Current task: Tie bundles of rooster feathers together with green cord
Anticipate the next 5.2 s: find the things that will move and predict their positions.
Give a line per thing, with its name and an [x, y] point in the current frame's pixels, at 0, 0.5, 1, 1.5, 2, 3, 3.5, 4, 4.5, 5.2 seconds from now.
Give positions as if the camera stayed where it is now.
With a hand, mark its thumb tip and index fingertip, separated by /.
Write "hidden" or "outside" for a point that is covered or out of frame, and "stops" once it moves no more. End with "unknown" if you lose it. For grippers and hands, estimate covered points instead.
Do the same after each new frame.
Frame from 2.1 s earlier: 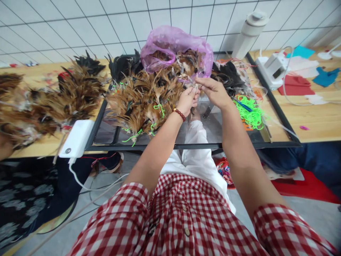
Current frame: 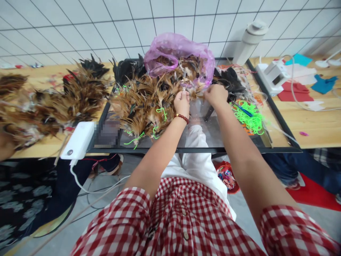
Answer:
brown and black feather bundle: [189, 96] [193, 99] [190, 99] [191, 100] [192, 99] [200, 107] [191, 98] [197, 100] [199, 103] [194, 98]
right hand: [202, 93]/[205, 93] [200, 89]/[200, 93] [206, 87]/[204, 88] [215, 92]/[212, 90] [208, 92]/[208, 94] [205, 87]/[204, 94] [211, 97]/[210, 94] [210, 97]/[207, 99] [205, 95]/[201, 97] [200, 95]/[205, 93]

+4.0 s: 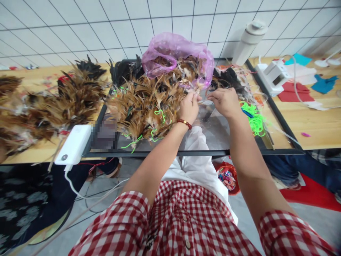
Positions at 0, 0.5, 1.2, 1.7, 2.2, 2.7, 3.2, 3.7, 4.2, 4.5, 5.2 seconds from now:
brown and black feather bundle: [196, 101] [199, 104] [194, 99] [199, 102] [200, 104] [201, 106] [203, 106] [201, 102] [201, 107] [198, 102] [199, 106]
left hand: [196, 91]/[197, 97] [203, 95]/[201, 104] [192, 86]/[193, 97] [203, 88]/[204, 96] [205, 94]/[203, 101] [204, 98]/[203, 105] [207, 98]/[205, 105] [201, 93]/[198, 91] [205, 95]/[201, 99] [199, 89]/[196, 93] [203, 93]/[199, 97]
right hand: [210, 98]/[206, 100] [204, 96]/[200, 98] [199, 97]/[204, 95] [196, 102]/[208, 98] [200, 98]/[198, 92] [205, 90]/[208, 94] [205, 92]/[208, 95] [211, 86]/[214, 91] [199, 94]/[205, 99] [216, 81]/[218, 90] [198, 94]/[203, 97]

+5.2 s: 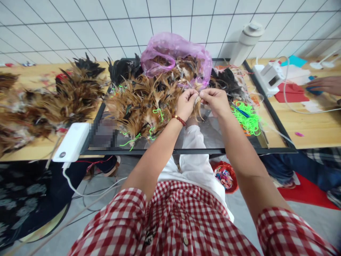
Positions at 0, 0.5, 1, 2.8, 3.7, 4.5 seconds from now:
brown and black feather bundle: [197, 105] [199, 103] [198, 103] [194, 98] [196, 102] [204, 109]
short green cord: hidden hidden hidden [233, 113] [206, 102] [206, 102]
left hand: [201, 92]/[198, 96] [199, 86]/[201, 87] [206, 92]/[201, 103] [195, 91]/[197, 99] [199, 100]/[199, 106] [211, 103]/[206, 112]
right hand: [196, 93]/[201, 96] [201, 89]/[205, 93] [213, 79]/[212, 88] [234, 107]/[232, 109] [212, 102]/[209, 105] [206, 96]/[207, 98]

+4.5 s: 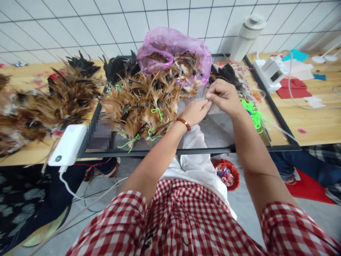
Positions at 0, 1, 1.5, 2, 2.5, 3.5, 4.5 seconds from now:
brown and black feather bundle: [204, 107] [201, 105] [200, 105] [202, 106] [198, 104] [198, 98] [198, 89]
short green cord: [207, 100] [193, 89] [204, 95] [205, 96] [203, 95] [199, 98] [201, 97]
right hand: [206, 94]/[207, 95] [201, 95]/[202, 98] [207, 96]/[210, 97] [209, 97]/[207, 95] [207, 98]/[210, 98] [198, 95]/[200, 99] [207, 97]/[208, 97]

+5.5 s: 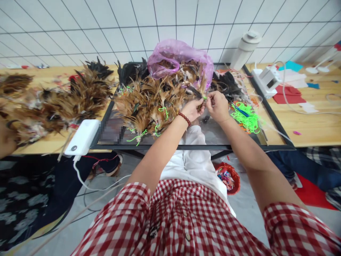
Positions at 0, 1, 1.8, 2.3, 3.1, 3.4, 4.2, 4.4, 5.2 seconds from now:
brown and black feather bundle: [198, 90] [155, 69] [144, 90] stops
short green cord: [205, 97] [157, 83] [142, 104] stops
small brown feather bundle: hidden hidden hidden [189, 92] [194, 96] [196, 96] stops
right hand: [206, 99]/[206, 99] [209, 98]/[208, 98] [207, 100]/[205, 101] [197, 93]/[196, 92] [194, 96]/[198, 101] [198, 93]/[200, 94] [196, 93]/[198, 97] stops

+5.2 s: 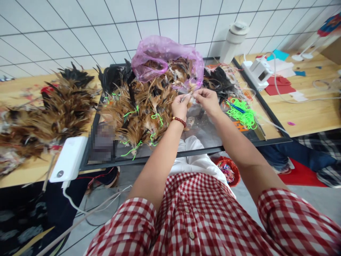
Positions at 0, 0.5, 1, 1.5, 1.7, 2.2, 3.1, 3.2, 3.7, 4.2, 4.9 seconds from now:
left hand: [191, 92]/[187, 96] [194, 91]/[193, 91] [199, 94]/[197, 102] [196, 97]/[197, 102] [195, 98]/[196, 101] [198, 97]/[198, 103] [190, 92]/[192, 94] [190, 92]/[192, 93] [191, 94]/[193, 97] [194, 94]/[196, 96] [189, 91]/[191, 97]
right hand: [191, 93]/[194, 97] [195, 94]/[197, 95] [197, 89]/[196, 92] [194, 94]/[194, 95] [198, 90]/[202, 95] [194, 93]/[196, 98] [190, 94]/[194, 99] [190, 94]/[194, 99] [192, 93]/[192, 91] [195, 91]/[197, 96] [194, 85]/[195, 84]

